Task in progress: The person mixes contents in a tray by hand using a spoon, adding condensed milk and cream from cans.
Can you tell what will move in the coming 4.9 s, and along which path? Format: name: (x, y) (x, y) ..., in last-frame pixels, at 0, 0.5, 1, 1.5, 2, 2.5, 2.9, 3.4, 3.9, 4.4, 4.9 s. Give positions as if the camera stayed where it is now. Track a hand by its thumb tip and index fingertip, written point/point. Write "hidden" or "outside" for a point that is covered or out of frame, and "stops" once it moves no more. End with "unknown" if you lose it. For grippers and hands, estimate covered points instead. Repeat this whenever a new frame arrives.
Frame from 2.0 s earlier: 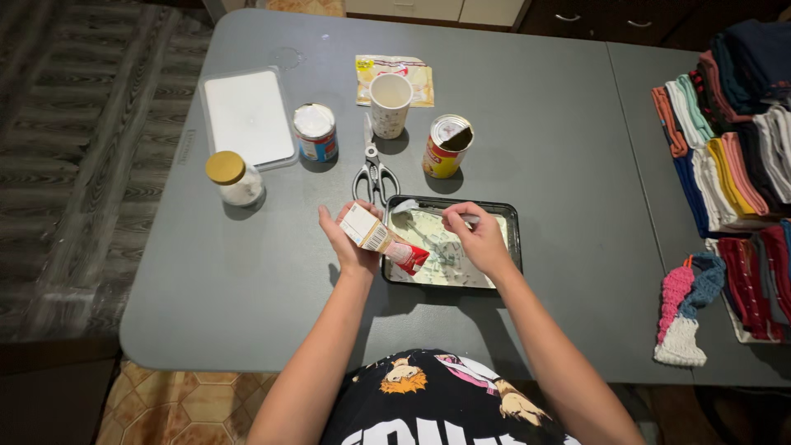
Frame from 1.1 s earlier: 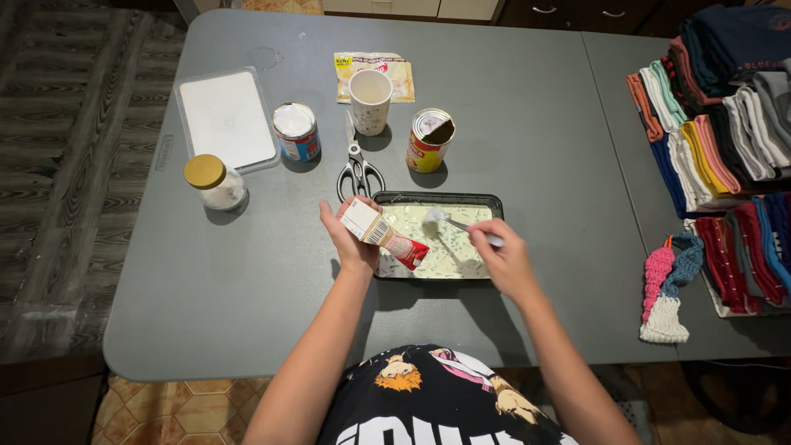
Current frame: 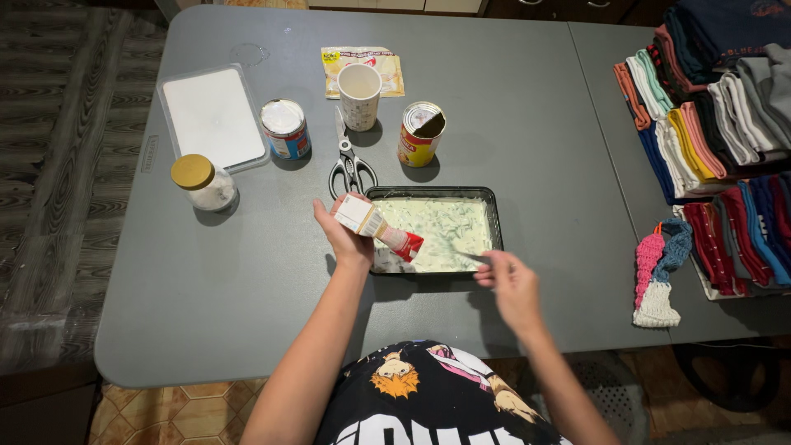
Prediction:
red and white cream carton: (376, 226) (372, 208) (377, 195) (374, 195) (402, 206) (401, 201) (396, 208) (377, 205) stops
metal spoon with pale handle: (470, 256) (493, 229) (441, 246) (444, 258) (449, 262) (450, 257) (455, 256) (447, 258) (432, 255) (487, 232) (445, 247)
left hand: (316, 202)/(356, 201) (300, 204)/(341, 182) (300, 189)/(346, 178) (306, 193)/(350, 173) (340, 160)/(385, 176) (337, 167)/(380, 178) (332, 173)/(372, 182) (304, 189)/(346, 178) (300, 194)/(343, 175) stops
right hand: (497, 257)/(483, 254) (508, 244)/(501, 233) (464, 259)/(454, 247) (470, 268)/(458, 261) (469, 270)/(458, 262) (471, 268)/(461, 257) (473, 267)/(464, 257) (469, 267)/(458, 260) (459, 263)/(450, 255) (506, 244)/(499, 233) (476, 243)/(458, 244)

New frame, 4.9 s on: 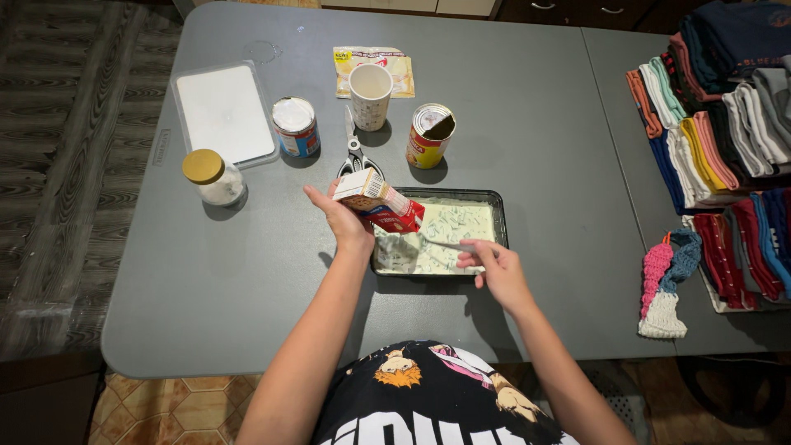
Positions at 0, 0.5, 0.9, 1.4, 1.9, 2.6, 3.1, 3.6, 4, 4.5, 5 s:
metal spoon with pale handle: (450, 246) (491, 218) (504, 246) (484, 255) (474, 236) (452, 238) (454, 256) (508, 252) (456, 230) (471, 249) (456, 204)
right hand: (481, 243)/(463, 244) (509, 231)/(503, 223) (524, 243)/(517, 242) (505, 239)/(491, 249) (522, 229)/(505, 238) (482, 234)/(465, 239) (494, 251)/(473, 257) (543, 247)/(531, 252) (478, 243)/(468, 233) (489, 260)/(479, 250) (474, 222)/(461, 212)

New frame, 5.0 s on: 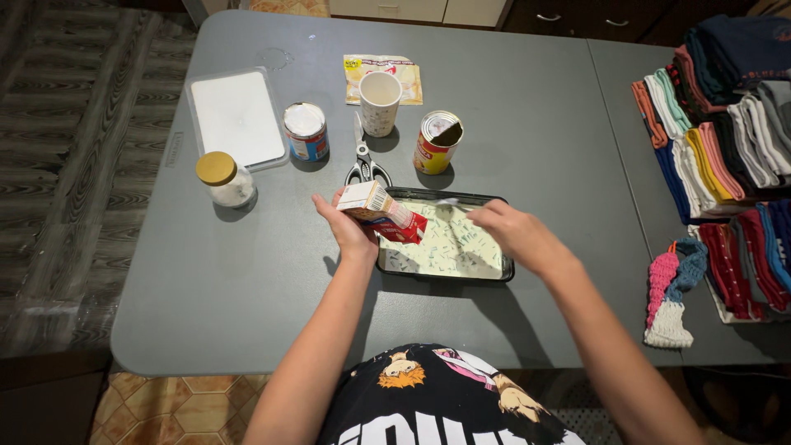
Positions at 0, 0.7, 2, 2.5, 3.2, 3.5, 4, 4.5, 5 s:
red and white cream carton: (382, 213) (383, 209) (385, 207) (386, 211) (379, 211) (380, 213) (381, 226) stops
metal spoon with pale handle: (465, 208) (512, 251) (442, 242) (475, 263) (465, 235) (452, 252) (468, 223) (425, 221) (443, 204)
left hand: (312, 198)/(352, 185) (316, 194)/(355, 183) (317, 195)/(354, 181) (320, 200)/(356, 187) (310, 206)/(347, 186) (312, 205)/(348, 187) (317, 200)/(359, 196) stops
right hand: (482, 226)/(469, 216) (524, 239)/(521, 244) (474, 232)/(458, 239) (515, 256)/(498, 263) (482, 246)/(472, 235) (479, 264)/(465, 257) (490, 240)/(484, 232) (435, 226)/(427, 223) (459, 206)/(455, 205)

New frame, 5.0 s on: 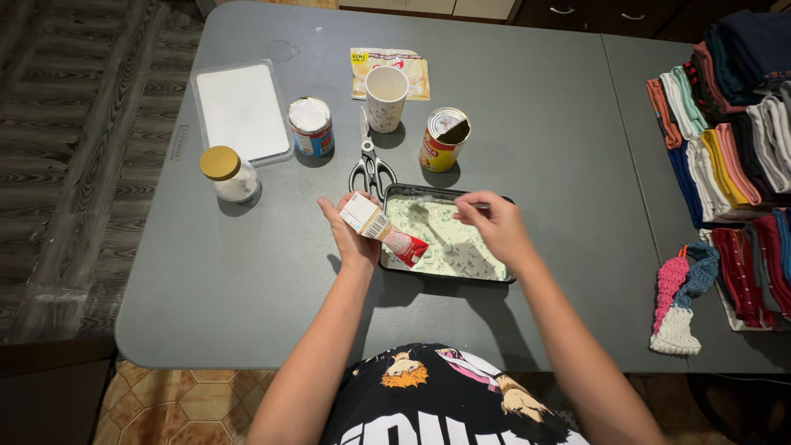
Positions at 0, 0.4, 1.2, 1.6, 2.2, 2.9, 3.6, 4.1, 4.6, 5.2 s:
red and white cream carton: (382, 229) (371, 222) (376, 218) (375, 216) (376, 218) (380, 221) (391, 214) stops
metal spoon with pale handle: (447, 201) (422, 215) (471, 230) (440, 237) (475, 230) (467, 216) (512, 220) (512, 261) (519, 256) (508, 227)
right hand: (463, 204)/(459, 203) (432, 214)/(429, 215) (494, 215)/(487, 226) (460, 228)/(452, 234) (499, 216)/(490, 225) (482, 218)/(477, 220) (518, 224)/(519, 222) (548, 258)/(525, 261) (560, 257)/(535, 258) (532, 241)/(527, 231)

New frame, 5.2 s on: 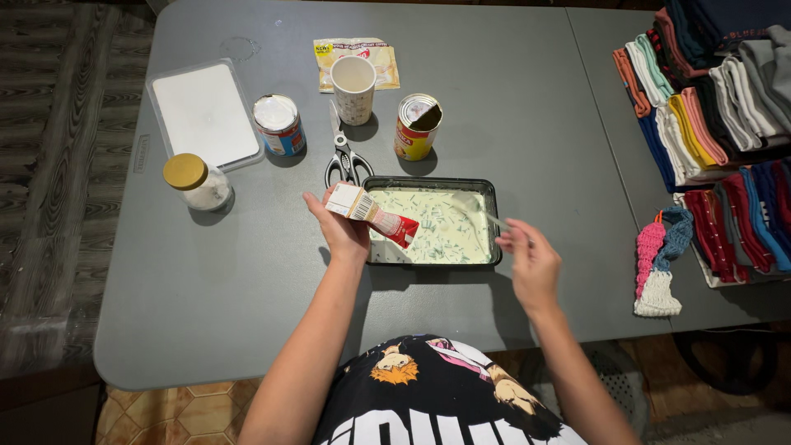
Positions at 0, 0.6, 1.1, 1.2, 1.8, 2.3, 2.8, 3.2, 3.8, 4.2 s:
metal spoon with pale handle: (491, 218) (502, 243) (462, 233) (463, 233) (439, 228) (481, 236) (474, 213) (461, 231) (489, 237) (488, 229)
right hand: (515, 230)/(509, 221) (532, 221)/(515, 236) (489, 228)/(472, 229) (496, 221)/(477, 227) (469, 219)/(454, 224) (522, 228)/(502, 233) (507, 226)/(494, 219) (489, 224)/(473, 227) (524, 235)/(505, 235) (504, 249)/(498, 234)

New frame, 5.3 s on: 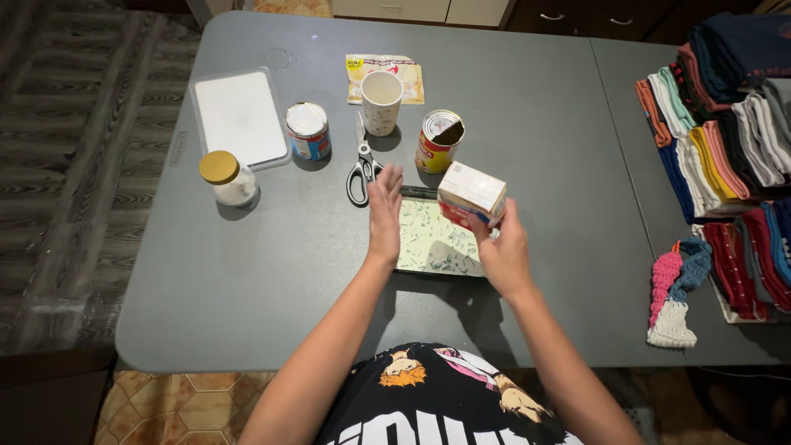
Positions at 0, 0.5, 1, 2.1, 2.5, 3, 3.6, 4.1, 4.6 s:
red and white cream carton: (471, 198) (456, 209) (452, 214) (465, 218) (499, 222) (491, 204) (470, 212) (465, 216) (472, 215)
left hand: (369, 185)/(391, 165) (389, 202)/(429, 186) (407, 204)/(440, 193) (404, 207)/(428, 195) (377, 199)/(406, 183) (376, 196)/(416, 186) (384, 202)/(414, 181) (398, 204)/(432, 190) (400, 209)/(428, 190)
right hand: (469, 216)/(481, 203) (459, 226)/(470, 213) (459, 232)/(469, 219) (466, 235)/(479, 232) (511, 228)/(501, 229) (486, 229)/(508, 217) (472, 234)/(485, 223) (466, 236)/(479, 226) (471, 238)/(484, 230)

